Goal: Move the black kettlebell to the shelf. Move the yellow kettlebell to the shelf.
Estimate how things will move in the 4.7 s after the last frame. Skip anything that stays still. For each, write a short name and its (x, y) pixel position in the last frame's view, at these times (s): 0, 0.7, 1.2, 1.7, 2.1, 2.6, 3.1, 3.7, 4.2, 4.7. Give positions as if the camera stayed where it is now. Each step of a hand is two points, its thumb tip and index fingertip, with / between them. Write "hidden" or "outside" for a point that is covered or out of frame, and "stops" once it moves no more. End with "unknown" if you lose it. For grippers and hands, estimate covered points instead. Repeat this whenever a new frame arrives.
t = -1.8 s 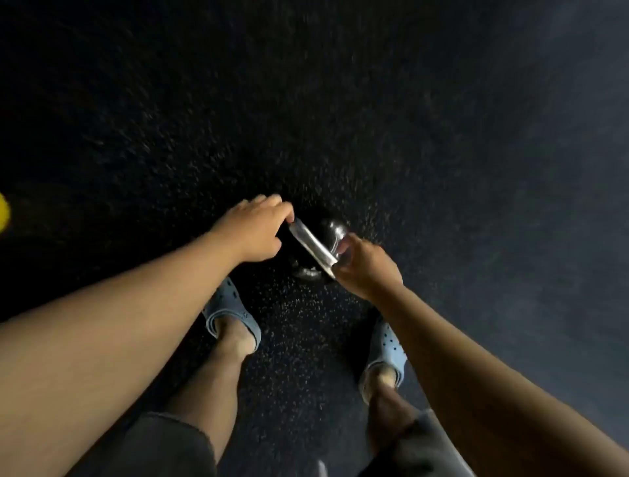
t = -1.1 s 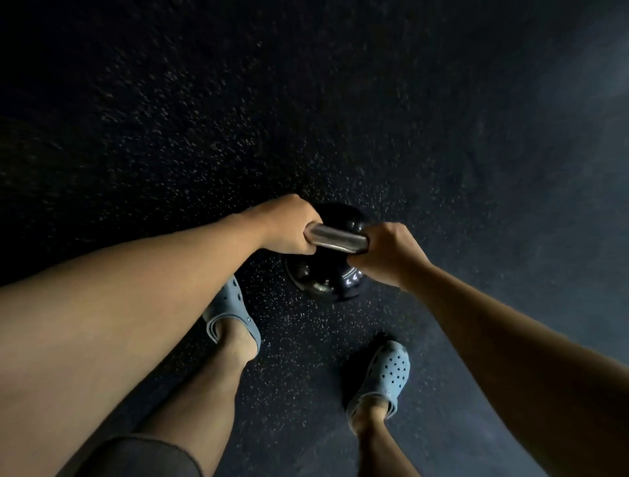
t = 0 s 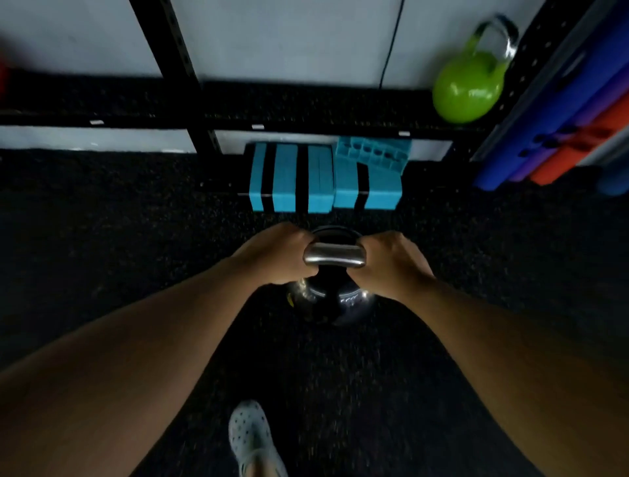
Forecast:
black kettlebell: (332, 279) (266, 103) (257, 76) (262, 80) (257, 74) (258, 67) stops
yellow kettlebell: (173, 362) (173, 362) (173, 362) (173, 362) (173, 362) (173, 362) (173, 362) (174, 361) (159, 316) (113, 222)
left hand: (309, 266)/(310, 265) (243, 56)/(246, 40) (237, 36)/(237, 31) (244, 31)/(243, 29) (234, 36)/(228, 18) (135, 137)/(144, 136) (57, 350)/(74, 338) (126, 374)/(127, 368) (101, 308)/(102, 309) (49, 178)/(46, 181)
right hand: (355, 266)/(357, 264) (269, 59)/(270, 53) (263, 37)/(263, 28) (266, 28)/(268, 24) (251, 25)/(248, 5) (160, 87)/(157, 86) (124, 288)/(127, 288) (152, 360)/(157, 348) (117, 293)/(121, 280) (67, 176)/(85, 173)

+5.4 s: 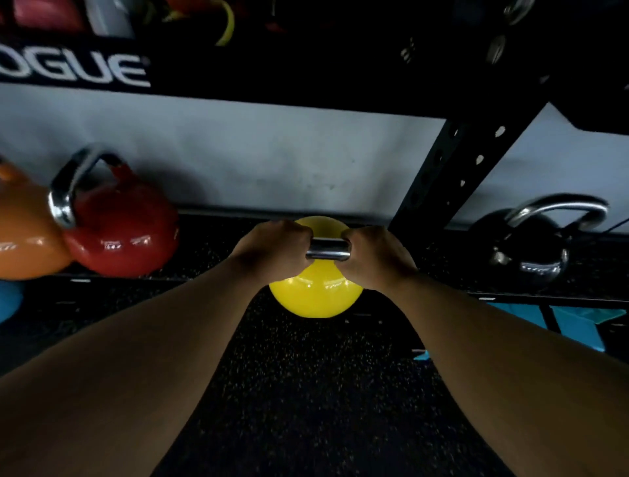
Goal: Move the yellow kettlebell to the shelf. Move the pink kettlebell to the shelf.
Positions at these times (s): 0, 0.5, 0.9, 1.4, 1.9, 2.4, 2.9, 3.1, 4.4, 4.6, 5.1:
yellow kettlebell: (316, 270) (323, 256) (323, 251) (321, 245) stops
pink kettlebell: outside outside outside outside outside outside outside outside (209, 304) (218, 273) (234, 232)
left hand: (313, 254)/(303, 242) (308, 210)/(312, 205) (313, 206)/(314, 200) (272, 238)/(268, 201) outside outside outside outside (150, 283)/(140, 283) (165, 244)/(162, 242) (192, 188)/(197, 184)
right hand: (339, 258)/(342, 248) (348, 214)/(344, 210) (349, 205)/(348, 200) (298, 206)/(289, 181) outside/(65, 473) outside outside outside (193, 282)/(207, 274) (204, 249)/(213, 241) (235, 188)/(231, 184)

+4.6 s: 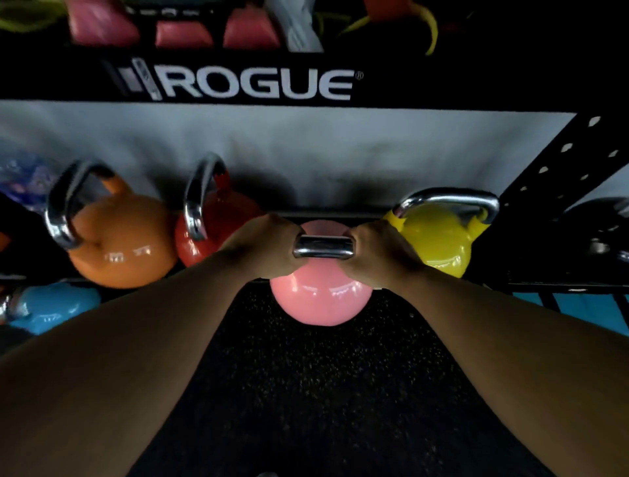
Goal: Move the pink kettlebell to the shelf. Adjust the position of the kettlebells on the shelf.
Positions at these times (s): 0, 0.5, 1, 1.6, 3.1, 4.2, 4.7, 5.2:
black kettlebell: (599, 239) (599, 239) (599, 239) (599, 239) outside (602, 238) (592, 234) (592, 236)
pink kettlebell: (321, 275) (322, 232) (325, 227) (308, 217) stops
left hand: (304, 252)/(295, 250) (305, 194)/(304, 189) (310, 174)/(312, 171) (341, 209)/(355, 162) outside outside/(626, 157) outside/(620, 156) outside/(613, 163)
right hand: (342, 255)/(344, 247) (347, 192)/(342, 188) (355, 178)/(352, 175) (404, 209)/(401, 187) outside outside outside outside

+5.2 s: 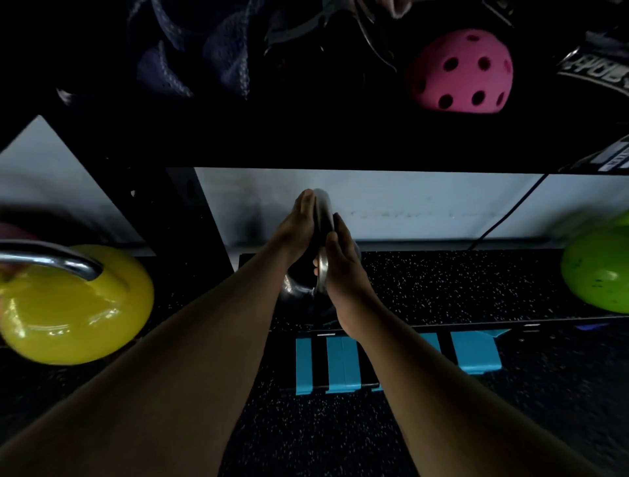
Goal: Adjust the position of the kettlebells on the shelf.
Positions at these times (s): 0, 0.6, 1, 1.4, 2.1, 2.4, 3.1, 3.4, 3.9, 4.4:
yellow kettlebell: (75, 302) (75, 302) (75, 302) (75, 302) (75, 302) (76, 300) (98, 290) (103, 288) (104, 288) (97, 289)
left hand: (311, 191)/(308, 193) (312, 191)/(310, 189) (302, 248)/(298, 240) (180, 299)/(196, 287) outside outside (22, 215)/(36, 196) (45, 208)/(63, 193) (45, 206)/(73, 200) (42, 198)/(79, 191)
right hand: (334, 232)/(337, 213) (332, 233)/(334, 214) (321, 248)/(325, 222) (233, 300)/(238, 274) outside/(36, 231) outside/(51, 244) (32, 242)/(64, 246) (32, 239)/(59, 223) (34, 235)/(63, 219) (29, 239)/(59, 221)

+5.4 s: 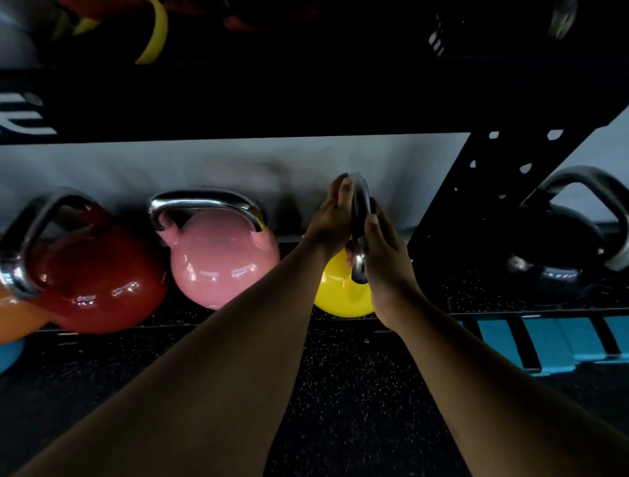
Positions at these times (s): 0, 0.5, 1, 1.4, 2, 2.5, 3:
yellow kettlebell: (352, 270) (342, 260) stops
pink kettlebell: (223, 256) (223, 256) (211, 257) (205, 266) (202, 267) (205, 267) (198, 268)
left hand: (346, 185)/(346, 178) (247, 196)/(245, 178) (168, 196)/(160, 200) (168, 183)/(186, 190) (179, 176)/(207, 182) (190, 186)/(207, 186) (180, 185)/(198, 184)
right hand: (372, 217)/(367, 198) (292, 201)/(302, 173) (196, 193)/(224, 203) (172, 209)/(199, 214) (190, 214)/(197, 199) (187, 213)/(199, 197) (175, 209)/(183, 196)

